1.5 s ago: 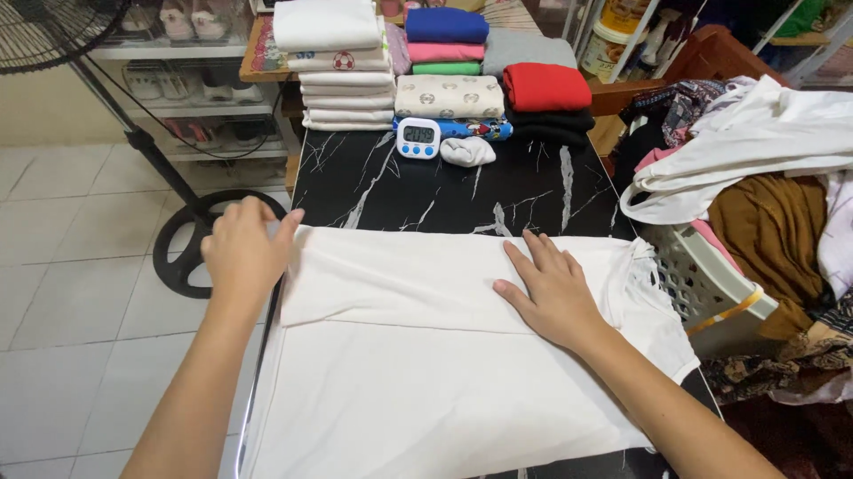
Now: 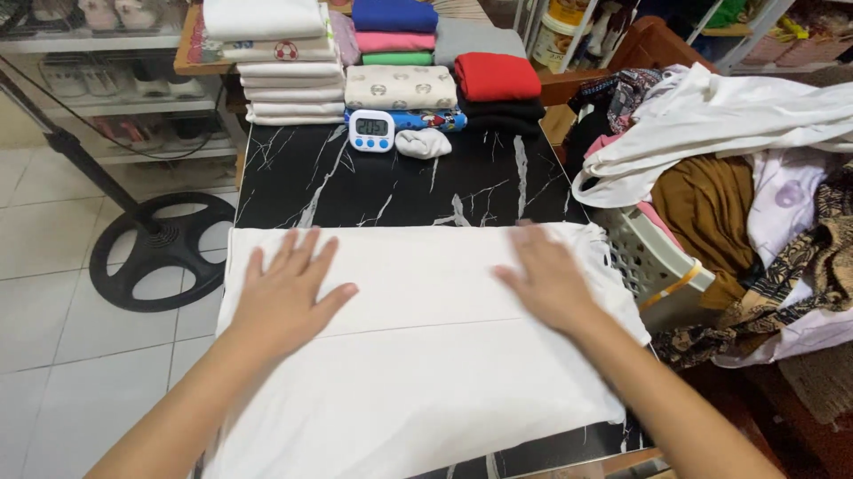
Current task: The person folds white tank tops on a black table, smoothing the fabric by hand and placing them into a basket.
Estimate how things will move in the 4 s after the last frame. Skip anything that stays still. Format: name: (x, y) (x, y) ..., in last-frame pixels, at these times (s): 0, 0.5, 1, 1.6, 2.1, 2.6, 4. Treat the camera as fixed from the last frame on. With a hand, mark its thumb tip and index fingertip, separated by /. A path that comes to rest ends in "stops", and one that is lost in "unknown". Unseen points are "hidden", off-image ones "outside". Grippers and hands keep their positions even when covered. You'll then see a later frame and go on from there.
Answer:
white tank top: (420, 339) (423, 342) (427, 337) (435, 362) (425, 303) stops
left hand: (352, 289)/(333, 236) (333, 337)/(328, 295) (250, 475)/(284, 433) outside (225, 257)/(208, 236) (232, 250)/(220, 237) (268, 265)/(250, 259)
right hand: (497, 270)/(514, 227) (582, 285)/(584, 251) (615, 410)/(590, 376) (651, 420)/(637, 407) (583, 256)/(575, 247) (578, 251)/(567, 246) (579, 295)/(601, 300)

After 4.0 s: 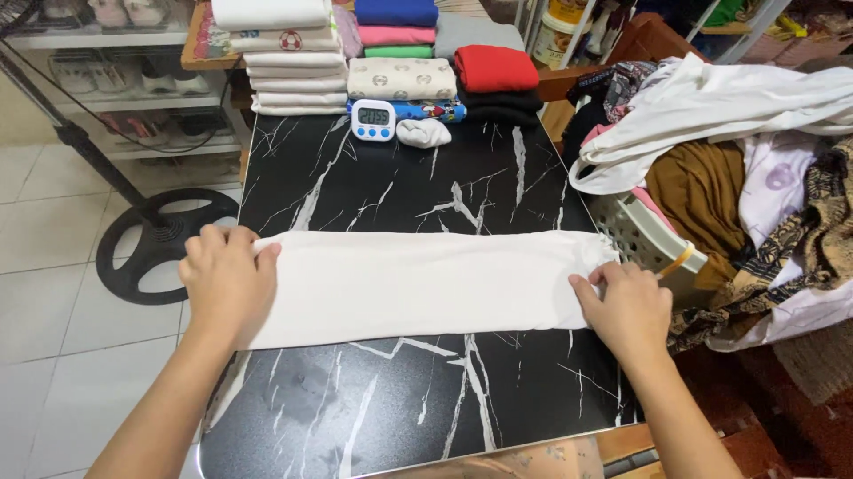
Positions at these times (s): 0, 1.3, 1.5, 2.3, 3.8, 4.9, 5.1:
white tank top: (426, 285) (403, 284) (410, 280) (403, 289) (423, 284) (423, 294) (426, 291)
left hand: (272, 248)/(255, 243) (387, 273)/(386, 253) (451, 293)/(461, 269) (535, 303)/(531, 248) (304, 297)/(292, 250) (415, 274)/(394, 272) (410, 374)/(378, 368)
right hand: (574, 280)/(595, 285) (524, 249)/(509, 228) (523, 256)/(509, 229) (615, 276)/(600, 225) (441, 229)/(428, 218) (487, 382)/(481, 335) (479, 370)/(473, 327)

